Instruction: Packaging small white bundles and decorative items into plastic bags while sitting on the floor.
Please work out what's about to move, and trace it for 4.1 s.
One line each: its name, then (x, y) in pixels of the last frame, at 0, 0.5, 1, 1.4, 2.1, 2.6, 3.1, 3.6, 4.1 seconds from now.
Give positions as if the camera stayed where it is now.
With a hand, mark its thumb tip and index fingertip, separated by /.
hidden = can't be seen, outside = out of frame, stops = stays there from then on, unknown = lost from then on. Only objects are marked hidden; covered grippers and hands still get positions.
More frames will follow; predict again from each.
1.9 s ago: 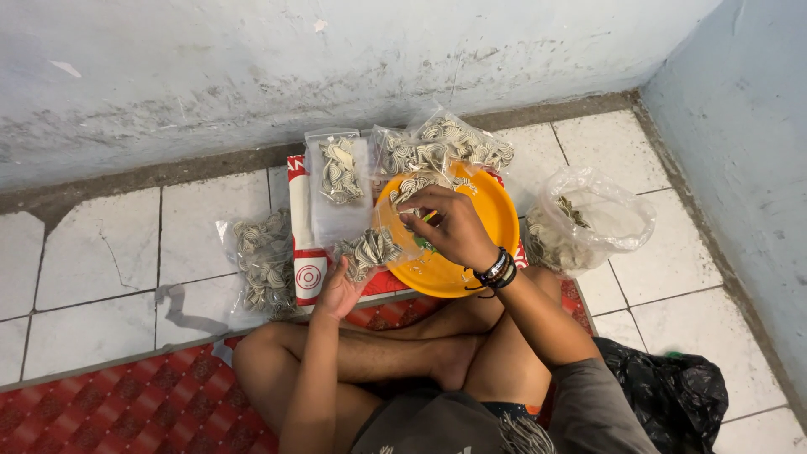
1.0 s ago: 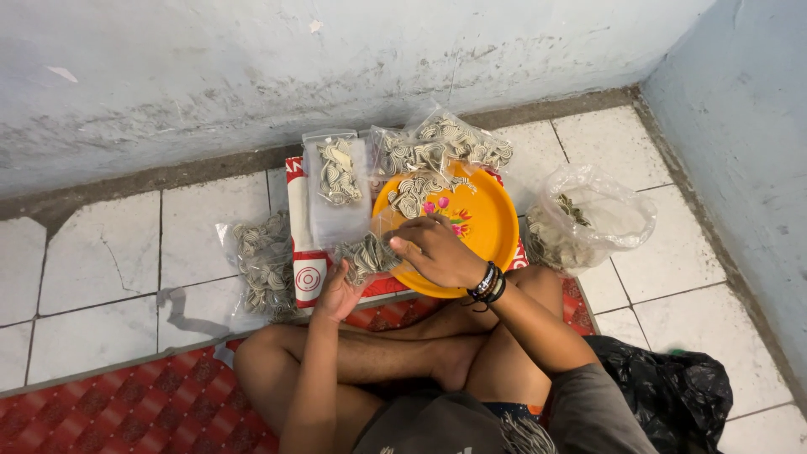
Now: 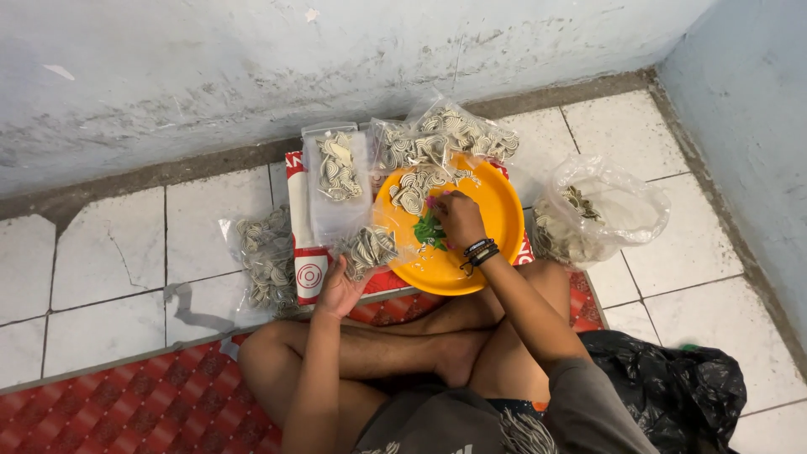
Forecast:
right hand: (436, 212)/(437, 205) (433, 224)/(429, 210) (444, 235)/(441, 227) (449, 223)/(447, 227) (407, 227)/(398, 218) (441, 195)/(438, 189) (423, 208)/(425, 198) (427, 210)/(431, 199) (413, 208)/(414, 201)

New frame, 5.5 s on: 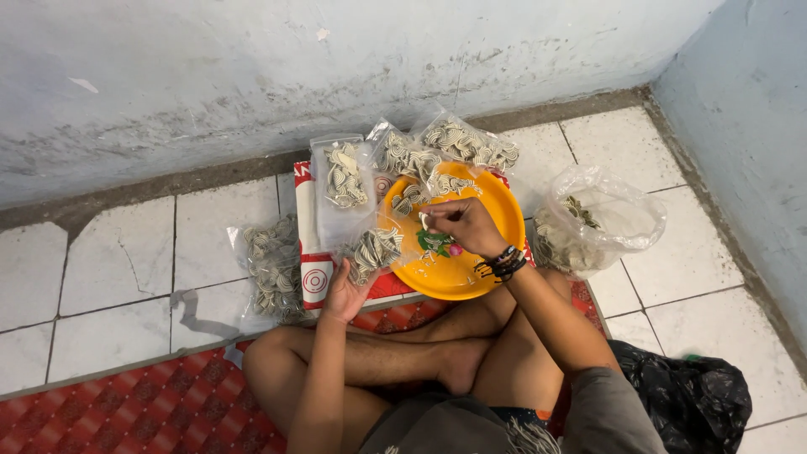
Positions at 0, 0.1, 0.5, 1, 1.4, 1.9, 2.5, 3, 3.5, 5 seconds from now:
small striped spiral piece: (424, 219) (419, 215) (403, 227) hidden hidden hidden hidden hidden hidden hidden
small striped spiral piece: hidden hidden hidden hidden hidden (470, 238) (470, 238) hidden hidden (447, 224)
left hand: (344, 257)/(355, 248) (344, 257)/(355, 247) (345, 258)/(356, 247) (334, 255)/(351, 244) (326, 257)/(344, 243) (329, 250)/(347, 238) (335, 249)/(352, 239) (343, 252)/(352, 241) stops
right hand: (430, 224)/(423, 212) (428, 219)/(420, 203) (420, 232)/(397, 210) (426, 206)/(424, 193) (430, 244)/(416, 229) (425, 253)/(423, 245) (426, 258)/(423, 251) (419, 208)/(423, 193) (405, 207)/(402, 200) (447, 237)/(446, 218)

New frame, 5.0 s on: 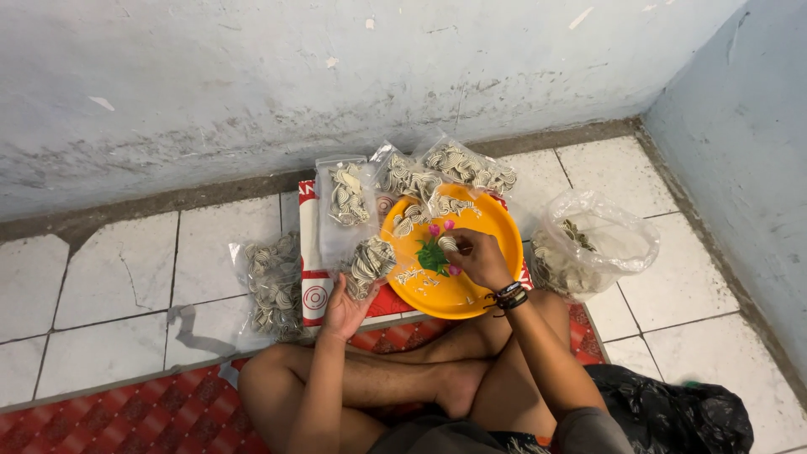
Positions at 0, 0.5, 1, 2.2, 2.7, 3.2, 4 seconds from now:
small striped spiral piece: (448, 243) (393, 233) (387, 247) hidden hidden hidden hidden
left hand: (341, 270)/(354, 261) (343, 268)/(354, 259) (343, 270)/(356, 260) (325, 267)/(338, 260) stops
right hand: (448, 256)/(446, 238) (402, 246)/(391, 219) (400, 247)/(389, 231) (420, 235)/(418, 227) (411, 239)/(400, 220) (402, 235)/(401, 236) (404, 237)/(401, 233)

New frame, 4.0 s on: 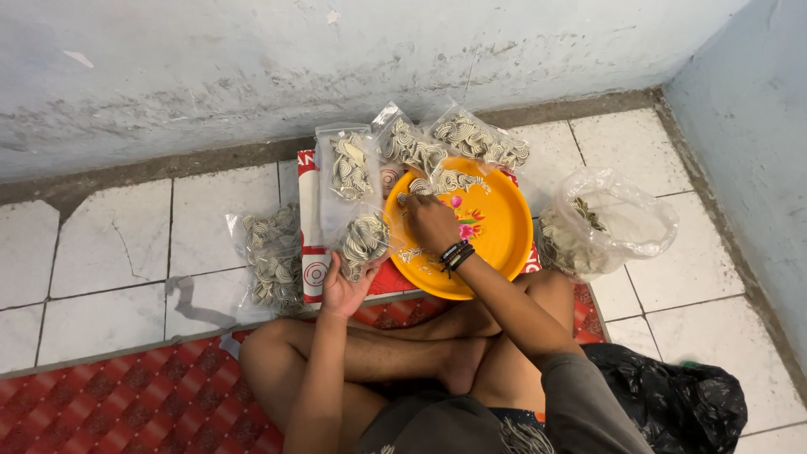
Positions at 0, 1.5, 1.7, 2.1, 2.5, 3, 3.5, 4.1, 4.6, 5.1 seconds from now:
right hand: (411, 212)/(409, 208) (400, 250)/(410, 247) (407, 260)/(411, 257) (411, 256)/(406, 249) (411, 225)/(405, 209) (409, 265)/(411, 263) (414, 246)/(413, 243) (411, 226)/(406, 219) (422, 250)/(419, 247) (433, 262)/(437, 259)

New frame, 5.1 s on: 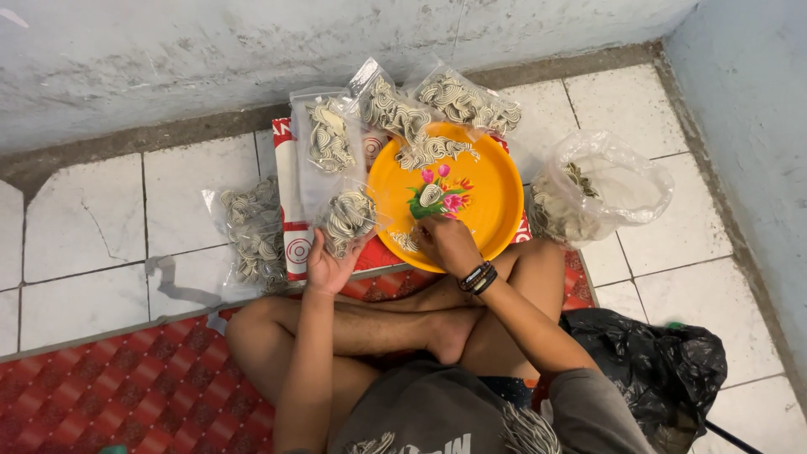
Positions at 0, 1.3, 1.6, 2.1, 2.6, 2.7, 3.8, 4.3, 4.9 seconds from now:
clear plastic bag of striped spiral pieces: (349, 217) (353, 217) (353, 216) (359, 217) (367, 218) (368, 218) (369, 220) (357, 224) (361, 219)
small striped spiral piece: (431, 194) (431, 194) (431, 194) (424, 195) (403, 187) (401, 187) hidden hidden hidden
left hand: (316, 221)/(329, 212) (317, 223)/(335, 208) (317, 222)/(336, 207) (322, 220)/(338, 210) (331, 226)/(343, 212) (330, 227)/(343, 214) (333, 228)/(345, 213) (329, 227)/(344, 213) (326, 223)/(340, 217)
right hand: (420, 237)/(424, 234) (398, 240)/(399, 237) (401, 239)/(399, 233) (422, 210)/(424, 195) (403, 200)/(401, 174) (405, 197)/(400, 172) (403, 196)/(402, 210) (386, 222)/(380, 214) (435, 202)/(436, 184)

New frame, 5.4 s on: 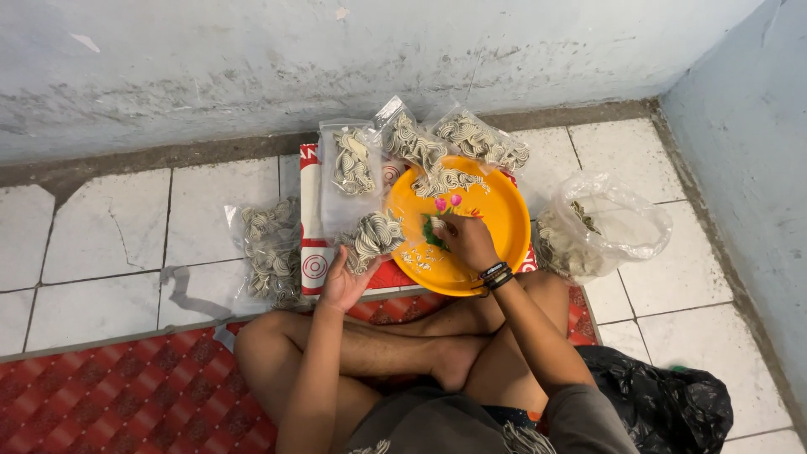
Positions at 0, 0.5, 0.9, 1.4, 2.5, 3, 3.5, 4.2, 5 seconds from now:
small striped spiral piece: (438, 224) (420, 215) (421, 216) (410, 231) hidden hidden hidden hidden hidden
left hand: (340, 239)/(354, 233) (349, 242)/(359, 230) (353, 246)/(363, 229) (356, 246)/(368, 228) (360, 252)/(368, 235) (358, 248)/(368, 229) (360, 249)/(366, 227) (366, 253)/(369, 231) (372, 255)/(375, 242)
right hand: (439, 230)/(441, 219) (431, 222)/(424, 206) (435, 219)/(425, 214) (424, 232)/(418, 224) (415, 240)/(404, 241) (421, 236)/(415, 231) (417, 245)/(407, 242) (417, 244)/(408, 238) (416, 249)/(410, 220)

